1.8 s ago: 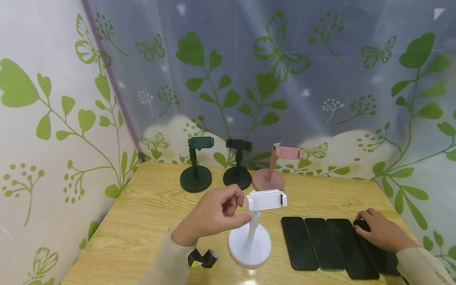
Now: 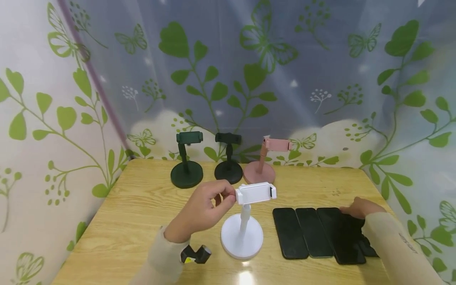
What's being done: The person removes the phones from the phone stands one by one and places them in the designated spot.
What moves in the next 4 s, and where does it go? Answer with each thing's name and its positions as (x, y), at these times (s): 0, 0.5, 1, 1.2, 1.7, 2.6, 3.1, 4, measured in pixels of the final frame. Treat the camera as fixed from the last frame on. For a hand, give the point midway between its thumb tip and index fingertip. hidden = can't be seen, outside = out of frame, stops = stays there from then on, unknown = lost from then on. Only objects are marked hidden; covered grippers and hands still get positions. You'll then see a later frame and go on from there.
left hand: (235, 197) (235, 195) (239, 196) (240, 196) (239, 198) (238, 198) (237, 198) (245, 191)

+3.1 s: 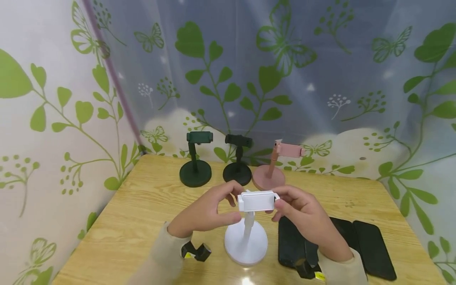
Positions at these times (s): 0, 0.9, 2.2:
white phone stand: (249, 225) (251, 218) (323, 167)
left hand: (244, 202) (253, 195) (235, 196)
right hand: (270, 195) (270, 177) (342, 139)

